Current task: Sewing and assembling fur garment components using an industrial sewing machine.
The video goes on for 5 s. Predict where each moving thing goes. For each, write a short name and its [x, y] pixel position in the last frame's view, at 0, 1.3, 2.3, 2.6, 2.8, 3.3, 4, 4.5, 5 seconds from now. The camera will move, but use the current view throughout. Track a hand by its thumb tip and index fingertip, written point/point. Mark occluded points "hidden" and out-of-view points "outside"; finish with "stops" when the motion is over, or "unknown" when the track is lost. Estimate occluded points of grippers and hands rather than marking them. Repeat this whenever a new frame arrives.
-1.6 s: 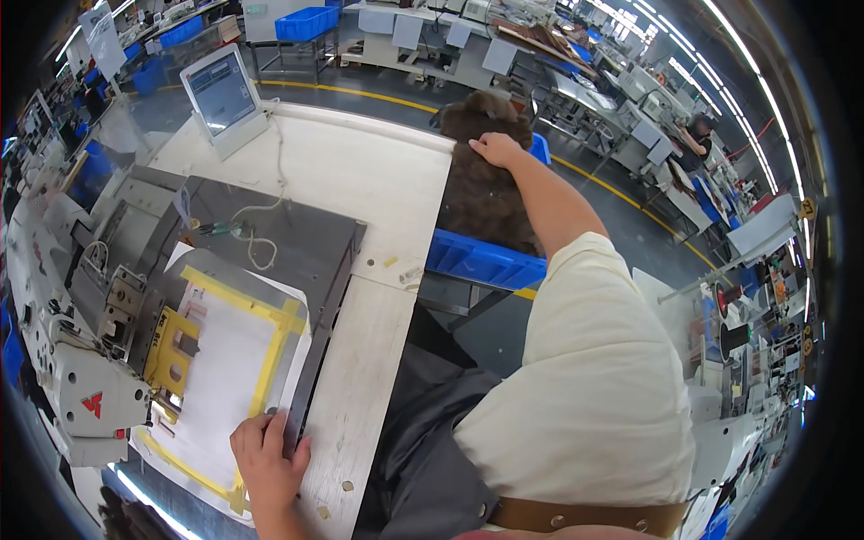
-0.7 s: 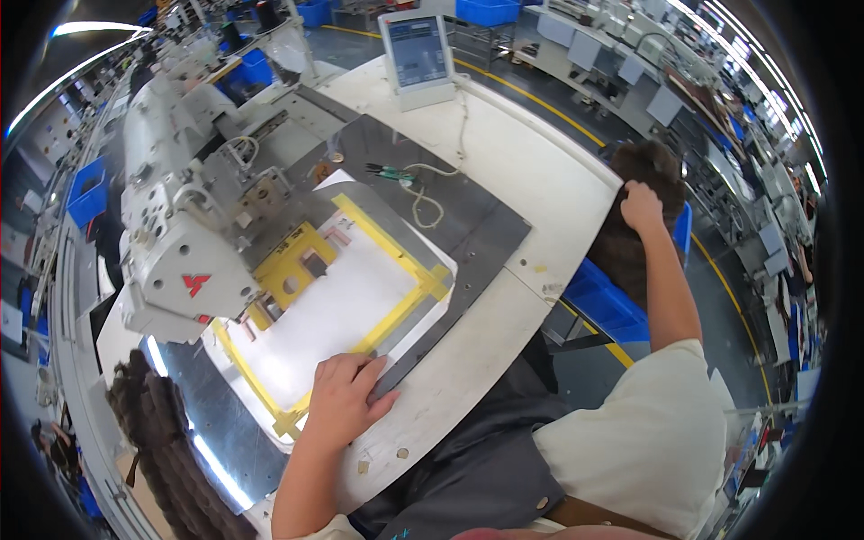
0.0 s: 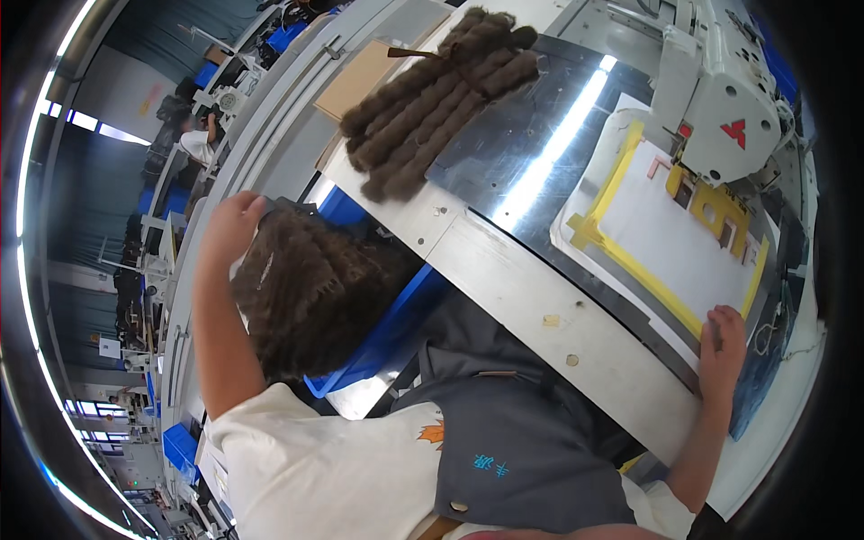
brown chevron fur panel with black straps: [300, 277] [273, 242] [680, 295] [670, 290] [676, 278] [640, 349] [606, 360] [613, 340] [627, 323]
left hand: [262, 205]/[257, 202] [247, 183]/[220, 194] [720, 283]/[681, 217] [677, 286]/[664, 198] [651, 239]/[638, 149] [636, 305]/[675, 267] [618, 284]/[639, 276] [650, 183]/[637, 192] [651, 145]/[647, 141]
right hand: [710, 331]/[712, 317] [705, 331]/[709, 319] [729, 346]/[749, 303] [732, 349]/[752, 327] [749, 366]/[766, 357] [729, 376]/[742, 362] [689, 343]/[690, 330] [722, 268]/[720, 275] [739, 246]/[742, 266]

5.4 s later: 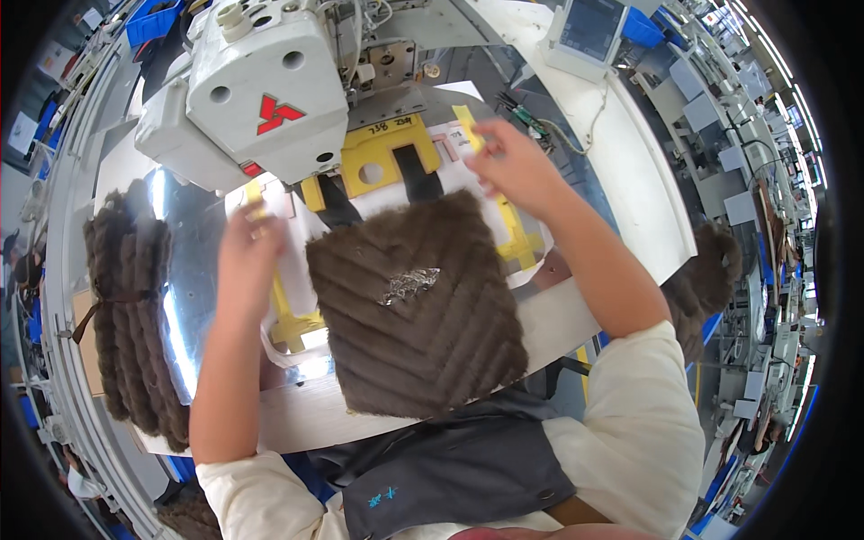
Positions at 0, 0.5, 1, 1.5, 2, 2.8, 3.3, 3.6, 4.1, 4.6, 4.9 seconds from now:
brown chevron fur panel with black straps: [416, 305] [418, 313] [416, 285] [424, 299] [427, 295] [405, 264] [402, 274] [398, 280] [409, 273] stops
left hand: [275, 221]/[263, 203] [333, 293]/[324, 263] [318, 254]/[311, 226] [328, 285]/[326, 225] [331, 279]/[329, 211] [299, 221]/[297, 202] [295, 231]/[294, 215] [291, 237]/[290, 233] [303, 232]/[297, 219] [307, 246]/[304, 212] [302, 236]/[303, 223]
right hand: [463, 161]/[471, 131] [471, 256]/[465, 225] [460, 205]/[452, 183] [472, 225]/[463, 201] [472, 221]/[465, 197] [451, 172]/[439, 155] [448, 187]/[445, 154] [447, 195]/[440, 169] [458, 182]/[448, 156] [463, 179]/[450, 155] [463, 173]/[452, 153]

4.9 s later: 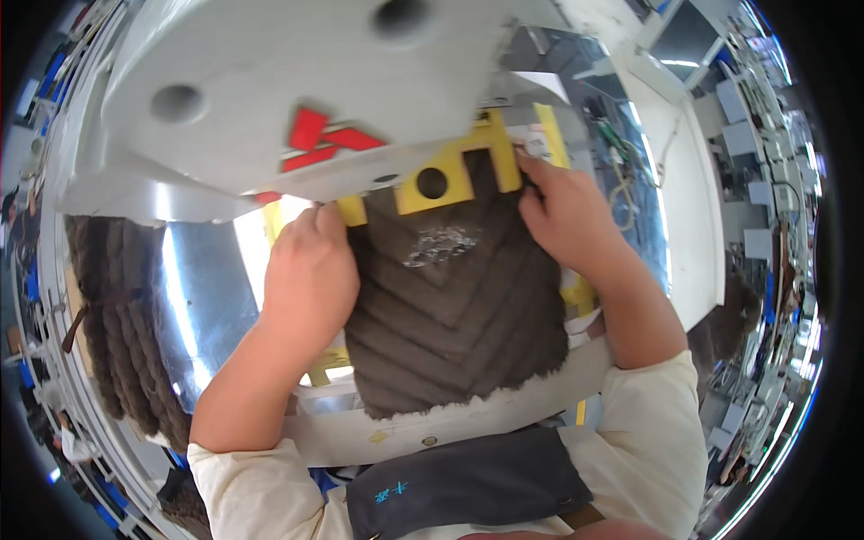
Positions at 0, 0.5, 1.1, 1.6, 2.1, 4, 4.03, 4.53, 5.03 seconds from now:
brown chevron fur panel with black straps: [454, 290] [442, 291] [446, 266] [439, 261] [439, 255] [439, 258] [440, 259] [436, 261] [457, 319]
tied bundle of brown fur strips: [124, 324] [124, 324] [96, 342] [132, 307] [120, 295] [154, 314] [155, 312] [155, 334] [155, 334]
single brown fur strip: hidden hidden hidden hidden [52, 225] [126, 360] [124, 359] [83, 413] [363, 392]
left hand: [328, 241]/[330, 225] [325, 242]/[322, 203] [136, 218]/[126, 215] [99, 263]/[84, 256] [63, 226]/[53, 233] [137, 375]/[120, 340] [143, 380]/[126, 342] [74, 422]/[70, 419] [268, 399]/[274, 397]
right hand: [533, 190]/[522, 159] [523, 190]/[510, 160] [526, 180]/[516, 145] [518, 180]/[507, 142] [517, 179]/[508, 140] [519, 181]/[507, 143] [520, 182]/[509, 144] [513, 182]/[503, 143] [491, 411]/[489, 412]

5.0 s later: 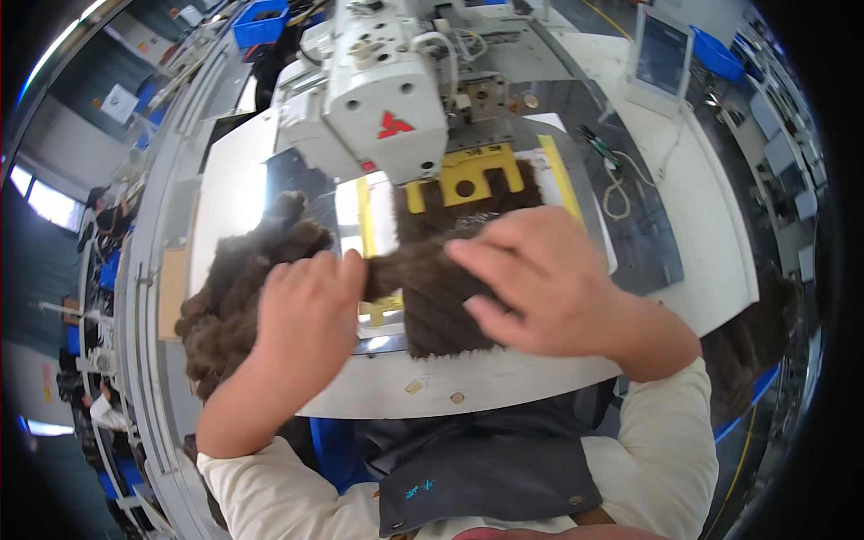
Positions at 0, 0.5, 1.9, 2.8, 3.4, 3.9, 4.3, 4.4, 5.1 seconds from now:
single brown fur strip: [402, 267] [490, 223] [502, 261] [494, 266] [489, 265] [484, 264] [480, 263] [482, 261] [476, 255]
left hand: [340, 292]/[346, 284] [409, 257]/[410, 225] [461, 282]/[458, 260] [444, 213]/[442, 217] [421, 246]/[439, 212] [420, 223]/[424, 217] [419, 220]/[426, 211] stops
right hand: [487, 300]/[465, 253] [566, 228]/[562, 205] [474, 280]/[463, 242] [451, 204]/[460, 194] [447, 189]/[447, 166] [448, 188]/[451, 175] [451, 183]/[454, 175] [452, 181]/[454, 172] [468, 213]/[448, 205]

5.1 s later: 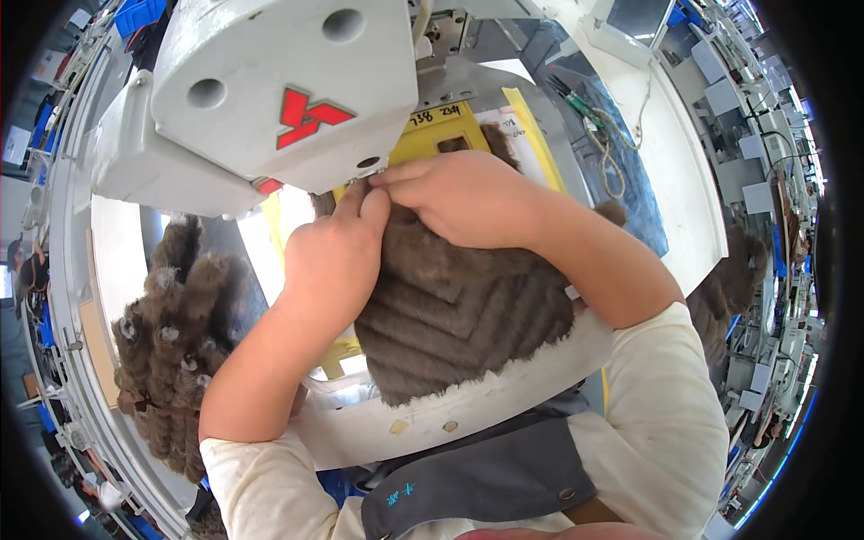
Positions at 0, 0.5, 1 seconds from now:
left hand: [360, 225]/[365, 205] [362, 235]/[365, 215] [370, 245]/[376, 208]

